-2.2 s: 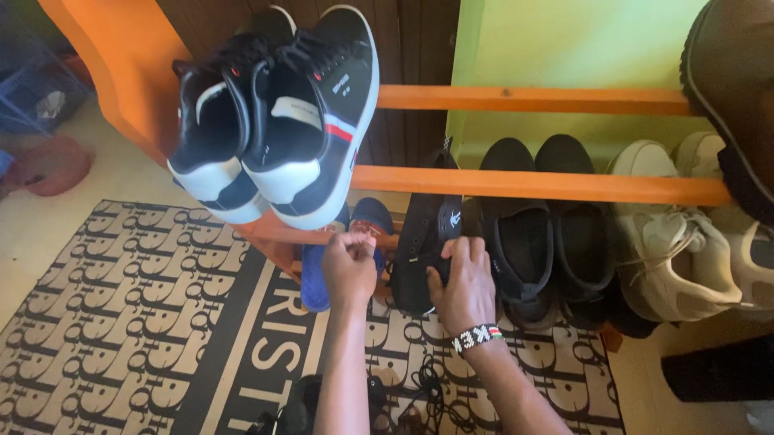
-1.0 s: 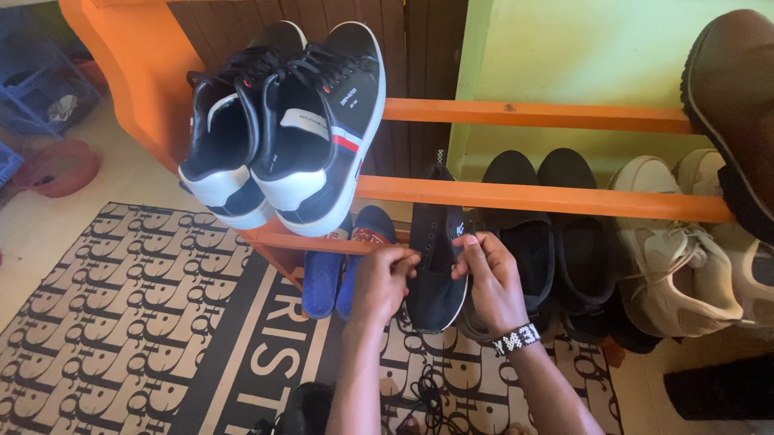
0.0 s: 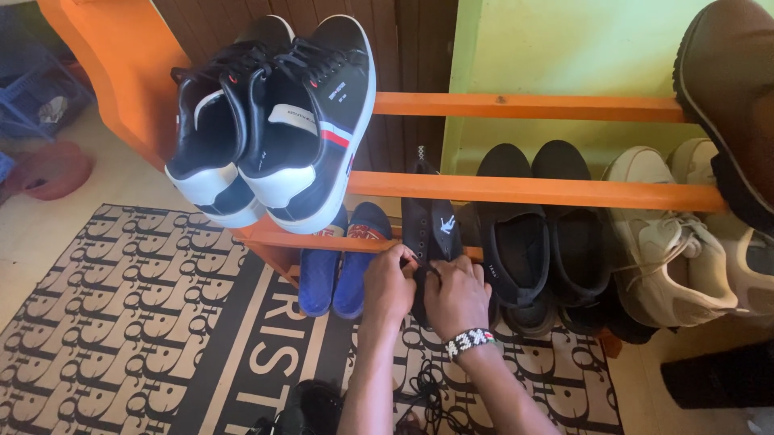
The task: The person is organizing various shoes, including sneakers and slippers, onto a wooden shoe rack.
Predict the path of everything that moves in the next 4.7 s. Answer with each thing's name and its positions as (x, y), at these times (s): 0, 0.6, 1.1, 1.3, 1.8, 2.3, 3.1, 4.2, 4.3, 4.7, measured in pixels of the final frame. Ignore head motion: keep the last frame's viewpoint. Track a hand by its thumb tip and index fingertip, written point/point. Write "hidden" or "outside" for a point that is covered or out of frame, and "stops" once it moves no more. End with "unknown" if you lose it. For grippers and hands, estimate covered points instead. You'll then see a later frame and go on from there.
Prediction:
black canvas sneaker with white logo: (429, 239) (433, 241) (431, 242) (430, 241) (429, 241) (432, 238) (430, 242) (426, 251) (431, 255) (439, 278)
left hand: (412, 265)/(410, 261) (406, 264)/(407, 261) (409, 270)/(409, 264) (409, 265)/(410, 262) (411, 270)/(408, 262) (411, 265)/(410, 261) (427, 280)/(411, 251) (425, 291)/(406, 265) (423, 287)/(419, 252) (453, 271)/(461, 256)
right hand: (431, 275)/(434, 268) (425, 273)/(433, 267) (436, 273)/(430, 263) (437, 273)/(431, 261) (429, 279)/(427, 261) (427, 276)/(428, 262) (442, 262)/(440, 260) (478, 279)/(465, 285) (482, 268)/(474, 272) (470, 258)/(461, 259)

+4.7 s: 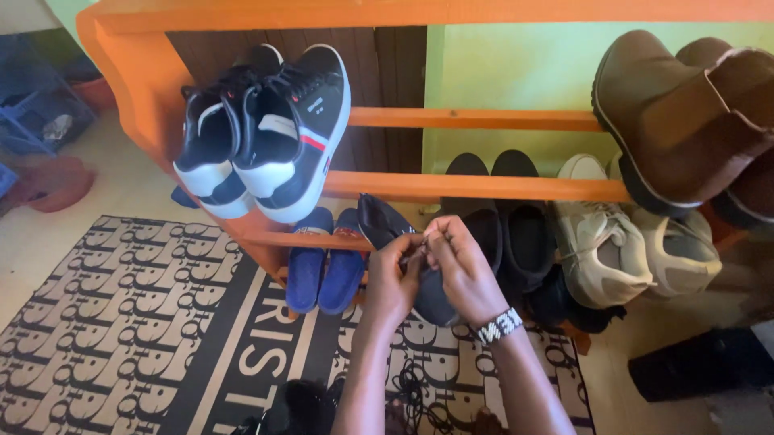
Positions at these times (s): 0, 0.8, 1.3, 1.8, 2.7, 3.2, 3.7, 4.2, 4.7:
black canvas sneaker with white logo: (409, 256) (415, 263) (412, 265) (412, 268) (416, 271) (410, 272) (406, 275) (404, 275) (400, 261)
left hand: (422, 252)/(428, 239) (409, 233)/(415, 230) (403, 223)/(405, 219) (411, 228)/(410, 220) (414, 220)/(411, 216) (406, 220)/(405, 211) (403, 220)/(403, 213) (397, 224)/(400, 221) (430, 289)/(369, 241)
right hand: (433, 237)/(427, 240) (440, 230)/(434, 212) (433, 222)/(430, 204) (423, 226)/(422, 220) (430, 224)/(430, 220) (430, 217)/(432, 216) (415, 223)/(414, 221) (406, 235)/(406, 225) (408, 227)/(412, 222)

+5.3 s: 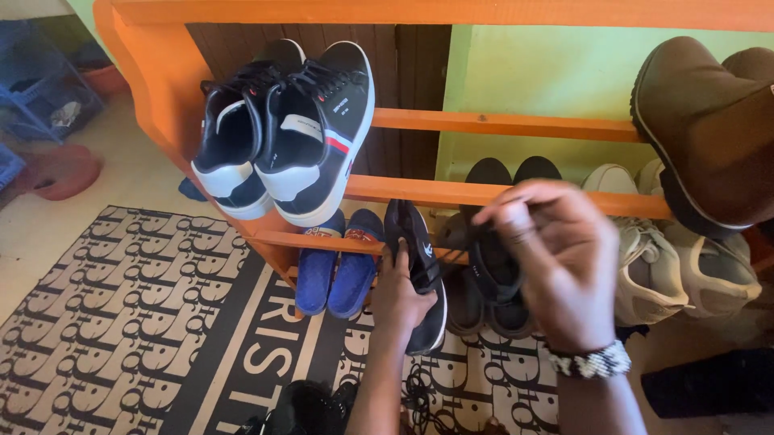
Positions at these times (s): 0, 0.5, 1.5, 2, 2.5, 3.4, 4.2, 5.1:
black canvas sneaker with white logo: (418, 273) (418, 278) (408, 280) (400, 282) (405, 284) (403, 283) (408, 273) (417, 278)
black shoelace: (453, 250) (439, 241) (389, 244) (378, 240) (379, 241) (383, 260) (404, 261) (428, 256)
left hand: (435, 296)/(397, 238) (415, 250)/(403, 266) (360, 209)/(387, 252) (329, 198)/(366, 242) (345, 211)/(380, 241) (375, 272)/(345, 240) (417, 312)/(349, 270) (427, 325)/(406, 313)
right hand: (502, 209)/(503, 199) (478, 208)/(479, 201) (399, 308)/(424, 259) (392, 306)/(415, 259) (391, 294)/(407, 282) (407, 266)/(417, 282) (414, 254)/(418, 272) (428, 246)/(432, 270)

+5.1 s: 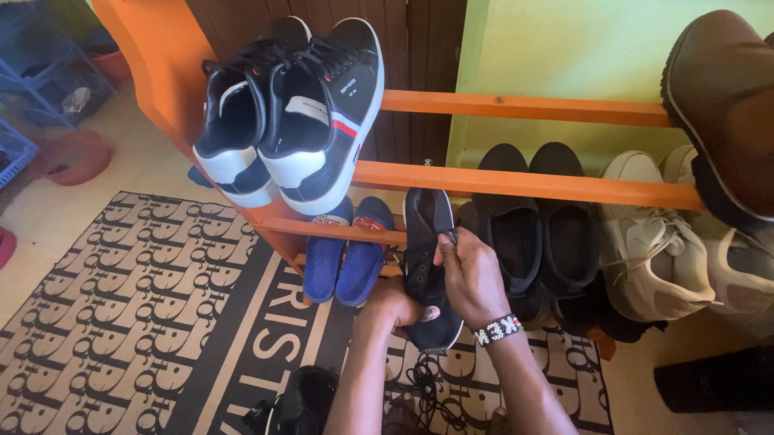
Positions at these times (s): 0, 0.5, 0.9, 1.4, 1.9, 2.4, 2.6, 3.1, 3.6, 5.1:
black shoelace: (440, 245) (451, 242) (452, 260) (450, 251) (437, 243) (429, 256) (437, 253) (421, 249) (426, 253) (418, 256)
left hand: (438, 315)/(416, 303) (443, 316)/(420, 297) (445, 319)/(427, 294) (440, 299)/(412, 275) (419, 258)/(387, 233) (438, 258)/(438, 247) (442, 253)/(449, 249) (424, 225)/(422, 239) (422, 226)/(425, 244) (403, 251)/(389, 230)
right hand: (441, 235)/(444, 260) (455, 229)/(451, 261) (480, 227)/(464, 253) (469, 219)/(455, 249) (442, 218)/(437, 243) (434, 227)/(427, 248) (453, 218)/(439, 238) (428, 257)/(426, 247) (432, 278)/(449, 264) (444, 255)/(448, 254)

